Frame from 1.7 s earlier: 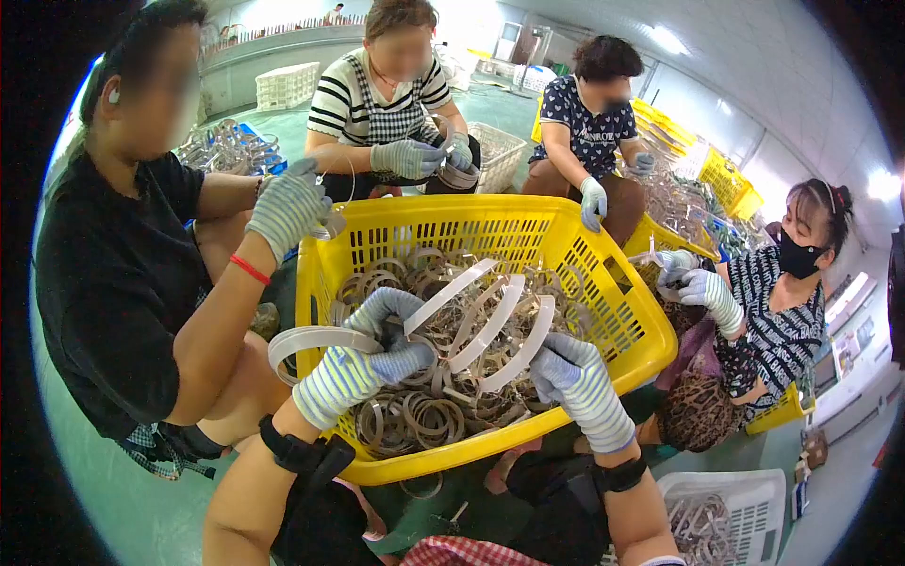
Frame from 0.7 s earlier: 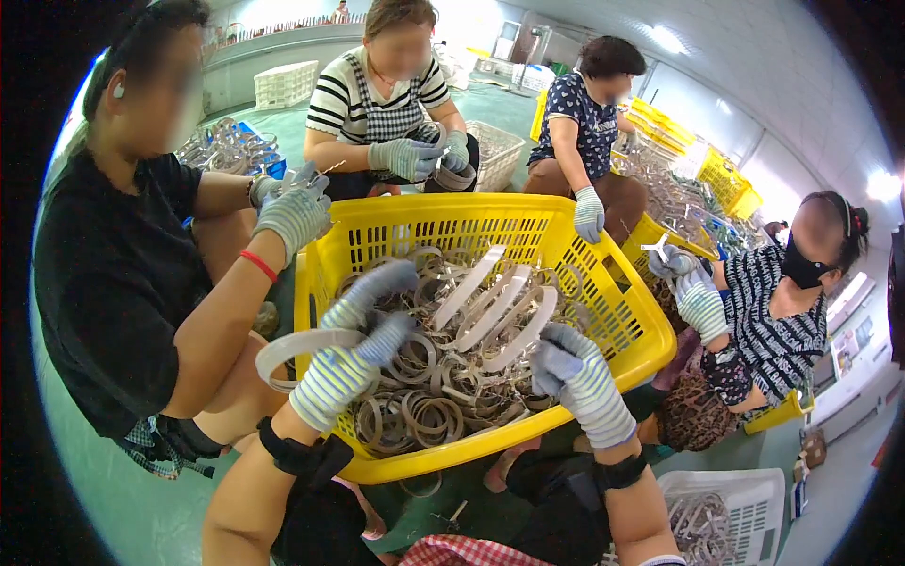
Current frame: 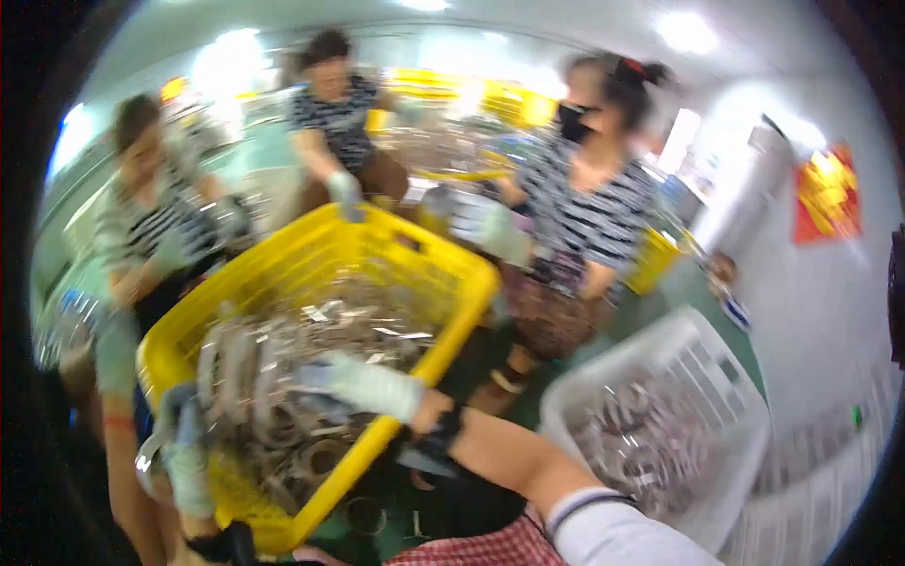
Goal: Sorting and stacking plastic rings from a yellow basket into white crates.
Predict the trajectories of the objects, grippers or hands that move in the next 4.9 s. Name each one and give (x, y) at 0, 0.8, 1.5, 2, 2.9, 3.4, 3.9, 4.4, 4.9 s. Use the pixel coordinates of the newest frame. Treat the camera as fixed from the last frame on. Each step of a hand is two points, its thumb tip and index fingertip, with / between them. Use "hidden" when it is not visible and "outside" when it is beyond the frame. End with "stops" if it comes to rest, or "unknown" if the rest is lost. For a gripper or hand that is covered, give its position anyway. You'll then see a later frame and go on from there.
metal rack with three plastic rings: (247, 375) (664, 293) (674, 525) (668, 513) hidden hidden hidden hidden hidden
pale plastic ring: (158, 464) (165, 444) (161, 429) (177, 439) (213, 444) (273, 416) (239, 393) (238, 420) (241, 434)
left hand: (189, 402)/(192, 387) (196, 395)/(200, 376) (201, 407)/(199, 372) (209, 405)/(216, 380) (262, 412)/(271, 401) (318, 425)/(326, 409) (286, 385)/(293, 380) (286, 395)/(290, 386) (283, 387)/(286, 373)
right hand: (295, 378)/(297, 396) (702, 333)/(685, 346) (710, 514)/(699, 509) (705, 488)/(706, 483) (315, 312)/(306, 326) (330, 318)/(324, 325) (331, 325)/(327, 333) (327, 384)/(329, 374) (318, 326)/(311, 329)

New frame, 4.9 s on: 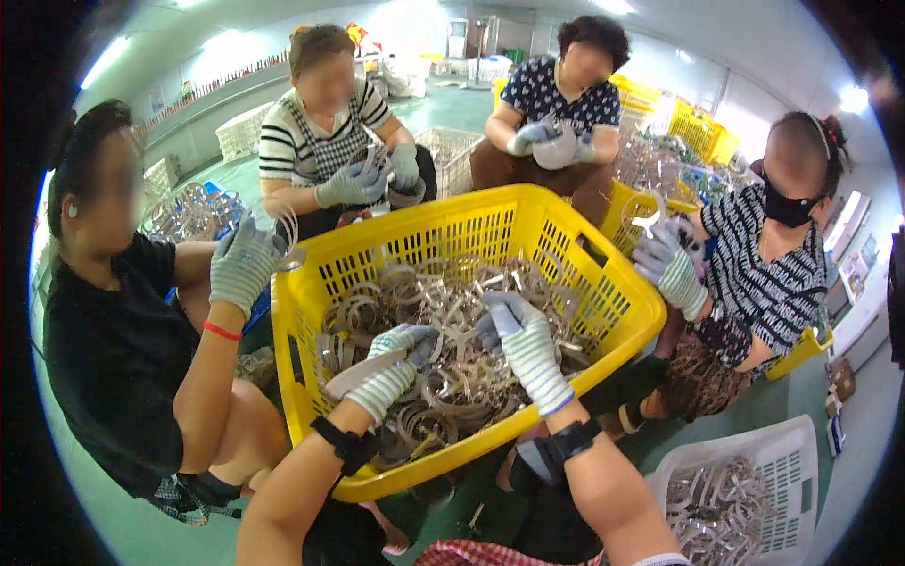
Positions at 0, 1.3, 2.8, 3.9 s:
pale plastic ring: (363, 375) (350, 405) (401, 372) (404, 354)
three-pronged metal rack: hidden (473, 335) (506, 348) (544, 335)
left hand: (427, 348)/(436, 336) (416, 342)/(433, 330) (473, 439)/(463, 452) (456, 415)/(455, 397)
right hand: (491, 307)/(480, 305) (464, 335)/(467, 327) (440, 373)/(416, 381) (469, 330)/(442, 344)

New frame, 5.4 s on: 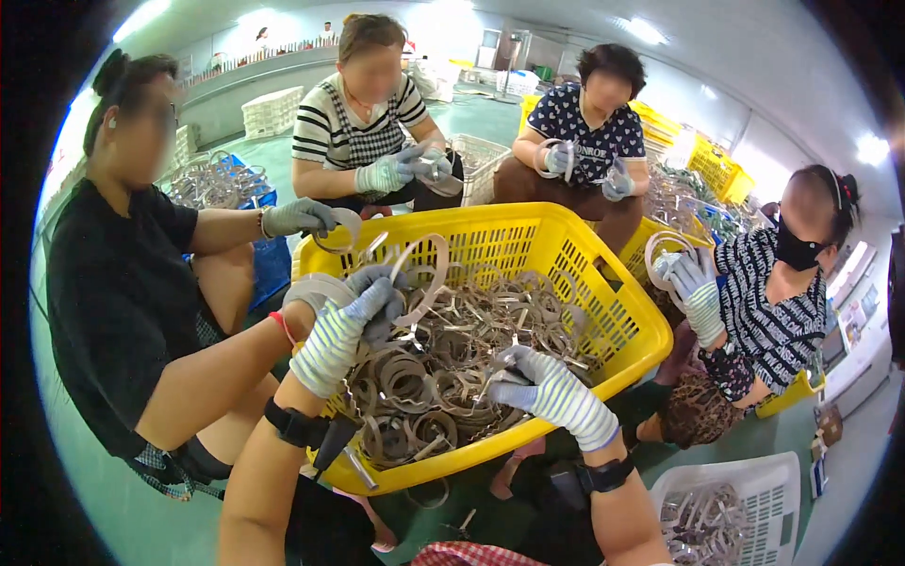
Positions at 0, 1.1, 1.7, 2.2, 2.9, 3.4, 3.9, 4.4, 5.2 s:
pale plastic ring: (317, 303) (332, 322) (349, 350) (339, 352) (360, 362) (355, 366) (360, 373) (364, 371) (353, 381)
pale plastic ring: (332, 290) (342, 303) (356, 329) (349, 324) (363, 337) (350, 345) (352, 354) (361, 361) (354, 373)
pale plastic ring: (419, 279) (456, 296) (476, 283) (466, 289) (487, 288) (470, 295) (485, 304) (479, 311) (479, 316)
three-pronged metal rack: (495, 361) (509, 344) (504, 328) (507, 327) (498, 323) (479, 316) (486, 324) (488, 330) (489, 332)
left hand: (385, 282)/(399, 284) (438, 345)/(434, 324) (452, 339)/(455, 296) (452, 339)/(452, 298) (463, 356)/(454, 295) (454, 340)/(437, 289) (456, 354)/(444, 305) (452, 347)/(430, 274) (445, 352)/(445, 313)
right hand: (494, 393)/(494, 374) (529, 349)/(529, 338) (524, 340)/(526, 330) (535, 335)/(533, 329) (532, 333)/(503, 360) (503, 335)/(494, 342) (507, 339)/(485, 352) (503, 344)/(483, 355) (515, 336)/(478, 352)

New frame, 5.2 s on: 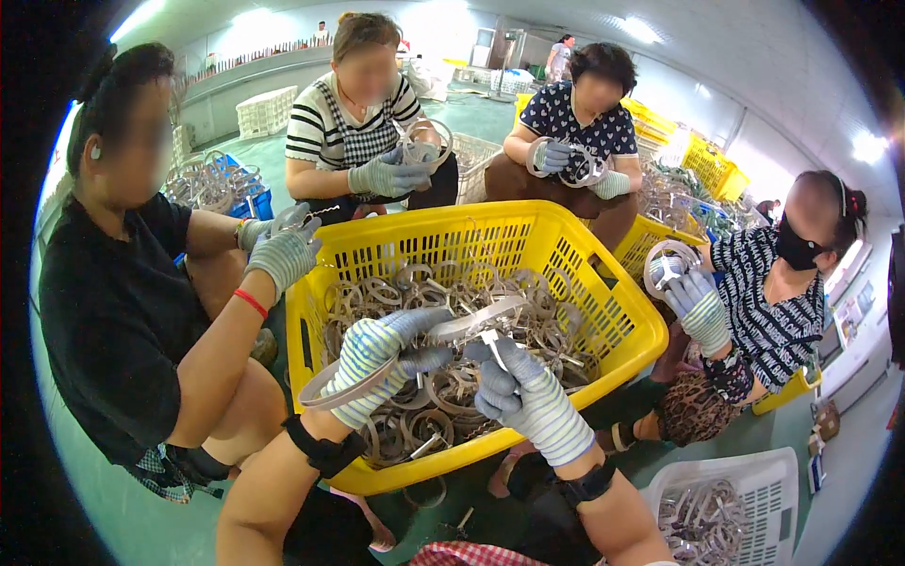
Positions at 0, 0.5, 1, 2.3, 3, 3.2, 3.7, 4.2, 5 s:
pale plastic ring: (349, 386) (357, 373) (425, 410) (394, 362) (324, 355) (301, 347) (312, 357) (317, 365) (353, 391)
pale plastic ring: (349, 378) (359, 366) (443, 406) (443, 373) (453, 303) (419, 287) (437, 295) (445, 308) (486, 293)
pale plastic ring: (475, 318) (559, 332) (516, 392) (527, 368) (547, 343) (525, 353) (497, 363) (502, 357) (525, 332)
three-pronged metal rack: (485, 335) (550, 351) (514, 389) (532, 367) (550, 344) (526, 353) (480, 360) (484, 352) (509, 322)
left hand: (442, 355)/(441, 316) (452, 369)/(453, 369) (484, 468)/(500, 426) (463, 407)/(452, 412) (412, 304)/(425, 299) (375, 289)/(390, 283) (407, 310)/(418, 301) (414, 320)/(423, 307) (452, 373)/(464, 311)
right hand: (512, 339)/(475, 355) (524, 336)/(503, 339) (478, 424)/(454, 399) (490, 393)/(485, 361) (525, 363)/(510, 343) (514, 382)/(501, 350) (506, 382)/(506, 358) (514, 370)/(517, 352) (523, 350)/(522, 330)

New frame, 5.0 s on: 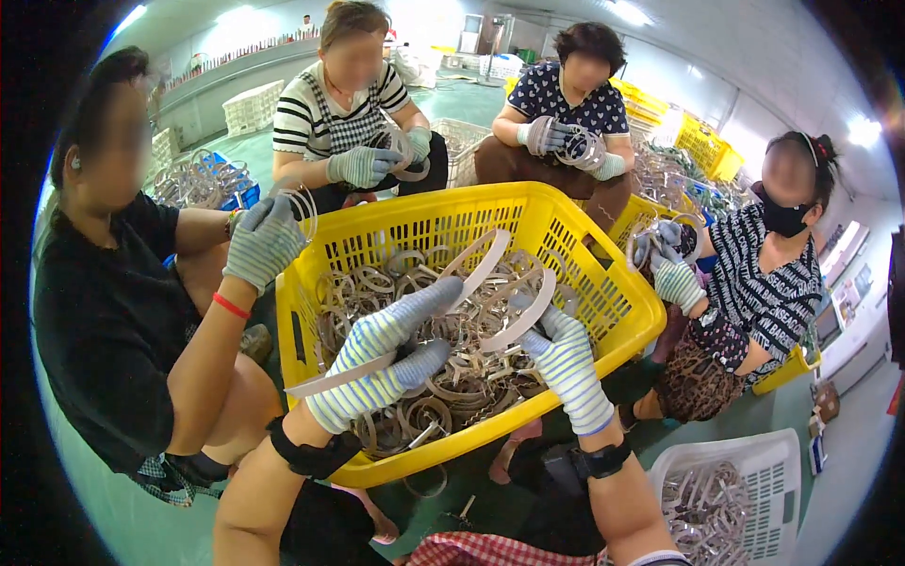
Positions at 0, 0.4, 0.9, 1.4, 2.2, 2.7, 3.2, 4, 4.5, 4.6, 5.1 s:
pale plastic ring: (339, 375) (317, 359) (341, 387) (345, 387) (365, 364) (436, 331) (402, 269) (411, 270) (427, 261) (436, 261) (449, 256)
pale plastic ring: (474, 270) (475, 265) (466, 289) (476, 272) (582, 295) (546, 307) (516, 303) (442, 307) (462, 286) (470, 287) (475, 283)
pale plastic ring: (516, 310) (502, 317) (482, 318) (498, 310) (554, 323) (529, 341) (504, 333) (470, 326) (488, 312) (496, 310) (497, 307)
three-pronged metal rack: (499, 300) (490, 299) (478, 311) (490, 299) (561, 317) (538, 327) (514, 328) (455, 319) (466, 300) (474, 300) (479, 293)
left hand: (440, 353)/(450, 288) (393, 301)/(386, 250) (426, 328)/(430, 290) (443, 342)/(426, 269) (454, 404)/(463, 385) (464, 403)/(470, 376) (368, 266)/(390, 270) (382, 287)/(398, 281) (398, 305)/(400, 280) (401, 308)/(406, 284) (390, 294)/(394, 253)
right hand: (514, 328)/(514, 308) (506, 335)/(492, 348) (487, 337)/(479, 340) (504, 328)/(495, 340) (496, 341)/(489, 333) (487, 338)/(472, 328) (501, 348)/(493, 321) (481, 354)/(484, 331) (500, 331)/(489, 323) (506, 328)/(494, 321) (516, 320)/(496, 339)

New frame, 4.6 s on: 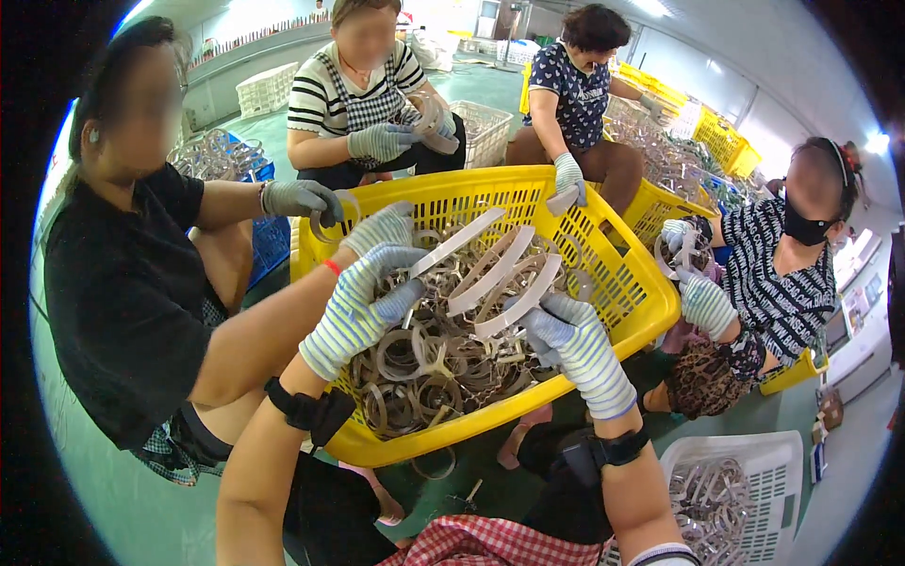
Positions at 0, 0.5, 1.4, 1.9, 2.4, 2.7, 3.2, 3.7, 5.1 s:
pale plastic ring: (457, 243) (471, 238) (453, 275) (853, 310) (781, 492) (710, 485) hidden hidden hidden
pale plastic ring: (491, 270) (497, 267) (479, 299) (831, 352) (780, 506) (714, 497) hidden hidden hidden
pale plastic ring: (518, 296) (518, 293) (507, 317) (814, 393) (777, 519) (718, 512) hidden hidden hidden
three-pronged metal rack: (495, 284) (501, 277) (484, 307) (823, 368) (777, 512) (716, 506) hidden hidden hidden
left hand: (419, 291)/(425, 266) (409, 276)/(413, 234) (391, 286)/(407, 273) (321, 254)/(335, 247) (344, 274)/(356, 258) (345, 295)/(359, 279) (352, 315)/(364, 299) (390, 322)/(403, 320) (454, 259)/(461, 264)
right hand: (527, 315)/(514, 306) (538, 307)/(515, 325) (528, 323)/(523, 343) (812, 437)/(801, 405) (781, 528)/(776, 523) (727, 530)/(723, 524) (747, 528)/(740, 532) (800, 332)/(787, 287) (484, 324)/(493, 297)

